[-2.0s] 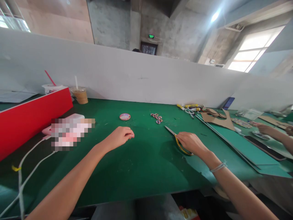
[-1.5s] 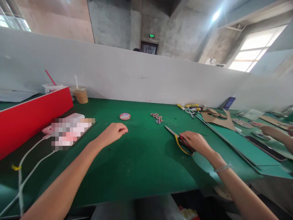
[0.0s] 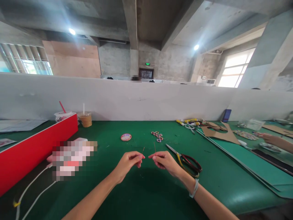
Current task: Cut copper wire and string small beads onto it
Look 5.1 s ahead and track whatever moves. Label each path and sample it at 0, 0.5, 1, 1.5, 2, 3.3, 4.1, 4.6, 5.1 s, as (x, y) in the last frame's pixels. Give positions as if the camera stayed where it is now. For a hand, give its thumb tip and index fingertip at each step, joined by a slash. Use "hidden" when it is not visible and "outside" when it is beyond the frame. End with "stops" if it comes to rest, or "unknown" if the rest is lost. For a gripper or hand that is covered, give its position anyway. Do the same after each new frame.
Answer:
thin copper wire: (143, 151) (151, 158) (149, 158) (155, 154) (152, 161) (152, 166) (150, 166) stops
left hand: (143, 156)/(144, 159) (146, 158)/(148, 160) (148, 160)/(150, 163) (147, 159)/(150, 163) (150, 165)/(153, 169) (152, 167)/(152, 170) (152, 164)/(151, 164) (151, 162)/(149, 165) (151, 163)/(148, 167)
right hand: (152, 157)/(149, 159) (149, 162)/(145, 162) (154, 154)/(149, 157) (162, 146)/(158, 148) (155, 157)/(152, 161) (150, 163)/(152, 163) (151, 160)/(153, 163) (151, 163)/(152, 164) (150, 164)/(153, 164)

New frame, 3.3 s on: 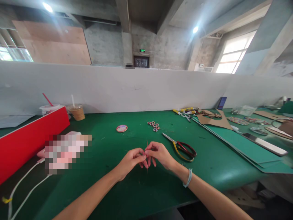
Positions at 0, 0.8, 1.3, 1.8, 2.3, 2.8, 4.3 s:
scissors with yellow and red handles: (178, 145) (178, 145) (178, 145) (178, 145) (176, 146) (176, 145) (150, 151)
left hand: (148, 156)/(148, 159) (147, 154)/(146, 154) (146, 151)/(144, 155) (146, 152)/(143, 156) (142, 162)/(141, 164) (142, 162)/(148, 163) (146, 166)/(149, 165)
right hand: (145, 152)/(147, 152) (145, 150)/(149, 152) (145, 152)/(148, 153) (145, 153)/(149, 153) (178, 145)/(179, 143) (184, 150)/(183, 148) (147, 155)/(152, 152)

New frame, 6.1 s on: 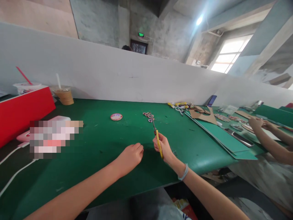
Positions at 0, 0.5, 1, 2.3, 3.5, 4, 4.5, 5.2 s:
scissors with yellow and red handles: (172, 134) (168, 137) (171, 145) stops
thin copper wire: hidden hidden (134, 129) (133, 135) (138, 138) stops
left hand: (142, 153)/(140, 156) (137, 151)/(141, 152) (136, 137)/(138, 137) (134, 134)/(135, 135) (139, 138)/(137, 143) stops

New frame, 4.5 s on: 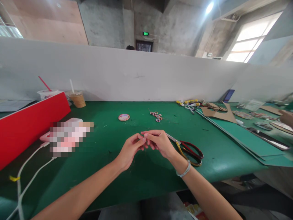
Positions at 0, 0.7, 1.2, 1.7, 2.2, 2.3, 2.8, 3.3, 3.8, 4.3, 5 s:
thin copper wire: (145, 137) (145, 137) hidden hidden hidden hidden hidden (151, 135) (154, 136) (158, 132) (157, 131)
left hand: (146, 138)/(144, 144) (145, 138)/(144, 143) (149, 139)/(152, 142) (147, 137)/(151, 144) (147, 137)/(149, 146) (148, 138)/(149, 146) (148, 138)/(150, 146) (144, 135)/(145, 145) (149, 142)/(146, 151) (146, 138)/(149, 141) (146, 138)/(149, 147)
right hand: (145, 134)/(141, 134) (145, 134)/(141, 134) (144, 135)/(142, 137) (144, 134)/(141, 135) (144, 134)/(142, 133) (145, 134)/(142, 134) (145, 134)/(144, 138) (160, 123)/(161, 127) (164, 120)/(165, 123) (169, 118)/(170, 121) (168, 118)/(168, 122)

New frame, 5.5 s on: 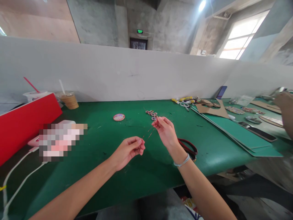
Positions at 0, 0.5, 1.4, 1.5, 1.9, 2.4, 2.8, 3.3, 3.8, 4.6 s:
thin copper wire: (150, 134) (146, 134) (143, 136) (143, 136) (142, 135) (140, 136) (139, 136) (140, 136) (140, 136) (145, 137)
left hand: (143, 140)/(143, 144) (143, 140)/(145, 144) (142, 141)/(145, 142) (142, 141)/(145, 143) (142, 140)/(144, 142) (141, 137)/(145, 138) (141, 137)/(144, 141) (140, 137)/(144, 139) (141, 137)/(145, 140) (143, 141)/(145, 146)
right hand: (159, 118)/(160, 121) (154, 121)/(155, 126) (148, 126)/(148, 130) (148, 126)/(148, 130) (145, 128)/(145, 132) (139, 133)/(139, 135) (139, 134)/(138, 135) (140, 132)/(141, 133) (140, 133)/(143, 135) (148, 126)/(154, 136)

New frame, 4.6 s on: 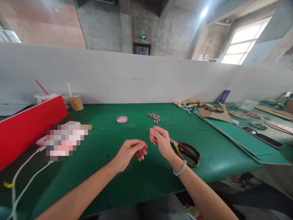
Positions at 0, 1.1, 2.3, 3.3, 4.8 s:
left hand: (146, 143)/(148, 149) (145, 142)/(146, 145) (141, 140)/(140, 144) (143, 147)/(142, 152) (144, 147)/(151, 147)
right hand: (151, 129)/(157, 139) (162, 121)/(168, 131) (164, 120)/(169, 129) (159, 123)/(165, 131) (156, 125)/(163, 132)

